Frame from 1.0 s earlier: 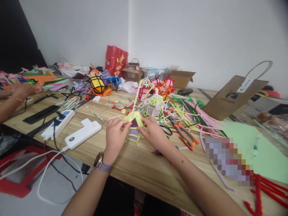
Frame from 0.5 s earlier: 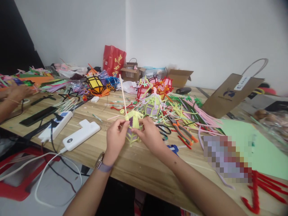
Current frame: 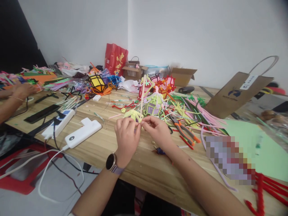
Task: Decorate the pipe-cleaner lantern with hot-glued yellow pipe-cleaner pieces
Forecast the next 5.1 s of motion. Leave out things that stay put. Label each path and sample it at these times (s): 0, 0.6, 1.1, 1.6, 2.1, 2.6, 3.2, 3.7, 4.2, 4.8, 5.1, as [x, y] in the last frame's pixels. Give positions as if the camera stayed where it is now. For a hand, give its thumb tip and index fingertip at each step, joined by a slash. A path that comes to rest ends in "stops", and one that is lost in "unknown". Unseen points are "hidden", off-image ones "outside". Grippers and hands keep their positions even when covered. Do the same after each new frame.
yellow and purple pipe-cleaner lantern: [134, 119] [133, 124] [134, 124] [134, 124] [140, 129] [139, 130] [138, 129] [137, 130] stops
long pale yellow pipe cleaner: [143, 96] [133, 95] [135, 97] [133, 96] [148, 96] [147, 98] [155, 93] [136, 100] [136, 101] [135, 101] [150, 94]
left hand: [139, 124]/[138, 127] [133, 124]/[131, 118] [133, 123]/[130, 118] [134, 123]/[129, 118] [141, 125]/[136, 119] [138, 128]/[133, 121] [135, 129]/[133, 120] [137, 129]/[133, 120] [136, 129]/[132, 121] [137, 128]/[132, 121] [133, 127]/[129, 121]
right hand: [141, 123]/[140, 123] [138, 119]/[137, 121] [138, 119]/[137, 122] [141, 118]/[143, 121] [151, 123]/[150, 124] [151, 121]/[150, 124] [148, 118]/[149, 121] [142, 125]/[142, 128] [142, 130]/[141, 133] [141, 130]/[140, 135] [148, 123]/[147, 127]

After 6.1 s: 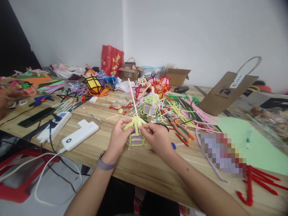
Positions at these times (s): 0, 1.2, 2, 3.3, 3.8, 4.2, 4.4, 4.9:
long pale yellow pipe cleaner: [133, 100] [145, 97] [169, 104] [178, 99] [187, 106] [187, 112] [187, 113] hidden
orange-handled pliers: [181, 130] [181, 130] [184, 132] [194, 130] [188, 128] [185, 129] [185, 129] [187, 142]
left hand: [135, 127]/[131, 122] [128, 123]/[125, 118] [166, 130]/[167, 131] [179, 117]/[176, 122] [176, 120]/[174, 124] [173, 123]/[172, 126] [172, 123]/[172, 126] [170, 129]/[169, 133]
right hand: [142, 128]/[141, 133] [145, 125]/[144, 129] [193, 139]/[192, 144] [191, 129]/[185, 133] [184, 136]/[189, 140] [184, 136]/[188, 142] [185, 137]/[187, 141] [178, 143]/[184, 143]

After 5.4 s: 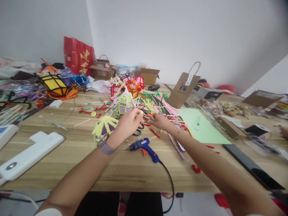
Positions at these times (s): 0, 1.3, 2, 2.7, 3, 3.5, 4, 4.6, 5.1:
yellow and purple pipe-cleaner lantern: [105, 128] [105, 128] [105, 128] [106, 130] [107, 129] [111, 129] [115, 128] stops
blue hot glue gun: [144, 148] [144, 148] [143, 146] [143, 146] [144, 146] [131, 147] stops
small yellow pipe-cleaner piece: [141, 112] [123, 140] [97, 125] [92, 126] hidden hidden hidden hidden hidden
left hand: [143, 114]/[143, 119] [128, 139]/[126, 139] [100, 127]/[97, 133] [104, 127]/[96, 125] [105, 127]/[97, 126] unknown
right hand: [148, 121]/[153, 120] [128, 153]/[127, 154] [145, 151]/[150, 151] [147, 153]/[149, 152] [146, 153]/[147, 150] [120, 129]/[122, 131] [120, 117]/[121, 120] [120, 125]/[118, 129] [123, 128]/[121, 130]

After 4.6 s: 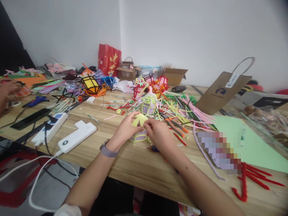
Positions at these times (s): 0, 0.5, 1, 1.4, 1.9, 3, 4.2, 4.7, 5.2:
yellow and purple pipe-cleaner lantern: [140, 127] [140, 127] [139, 126] [139, 126] [144, 124] [143, 125] [146, 128] [144, 126] [144, 125]
blue hot glue gun: [155, 149] [155, 149] [166, 151] [191, 142] [171, 128] [178, 129] [180, 124] [178, 132] [173, 136]
left hand: [145, 129]/[141, 113] [144, 123]/[140, 112] [142, 122]/[138, 111] [143, 122]/[139, 111] [146, 119]/[144, 108] [154, 150]/[145, 153] [149, 124]/[148, 125] [132, 107]/[136, 108] [142, 120]/[137, 126]
right hand: [145, 125]/[143, 128] [148, 128]/[146, 129] [170, 162]/[171, 159] [180, 153]/[180, 147] [165, 132]/[164, 133] [180, 129]/[172, 133] [176, 136]/[175, 128] [170, 134]/[168, 138] [166, 136]/[163, 142]

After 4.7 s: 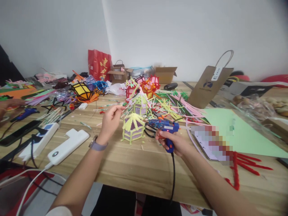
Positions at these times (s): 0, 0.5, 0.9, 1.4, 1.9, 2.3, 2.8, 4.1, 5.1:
blue hot glue gun: [166, 129] [162, 134] [160, 133] [160, 133] [160, 134] [160, 134] [160, 134] [161, 134] [164, 134]
left hand: [120, 109]/[125, 110] [131, 122]/[128, 128] stops
right hand: [158, 132]/[158, 137] [155, 134]/[155, 141] [155, 134]/[156, 142] [154, 133]/[158, 143] [154, 133]/[160, 144] [154, 133]/[161, 145] [155, 134]/[161, 146] [154, 134]/[161, 146] [157, 135]/[154, 138]

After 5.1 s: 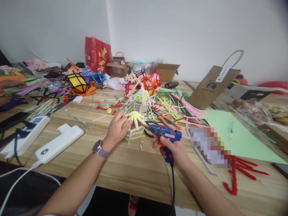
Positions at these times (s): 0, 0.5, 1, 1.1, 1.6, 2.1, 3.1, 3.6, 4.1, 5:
blue hot glue gun: [166, 136] [164, 136] [164, 135] [164, 135] [164, 135] [164, 136] [164, 137] [164, 138] [168, 135] [159, 132]
right hand: [159, 136]/[155, 139] [156, 135]/[157, 145] [156, 135]/[157, 144] [156, 135]/[157, 144] [156, 135]/[159, 145] [155, 135]/[160, 146] [155, 138]/[154, 145] [153, 139]/[153, 147] [158, 136]/[157, 143] [153, 128]/[151, 136]

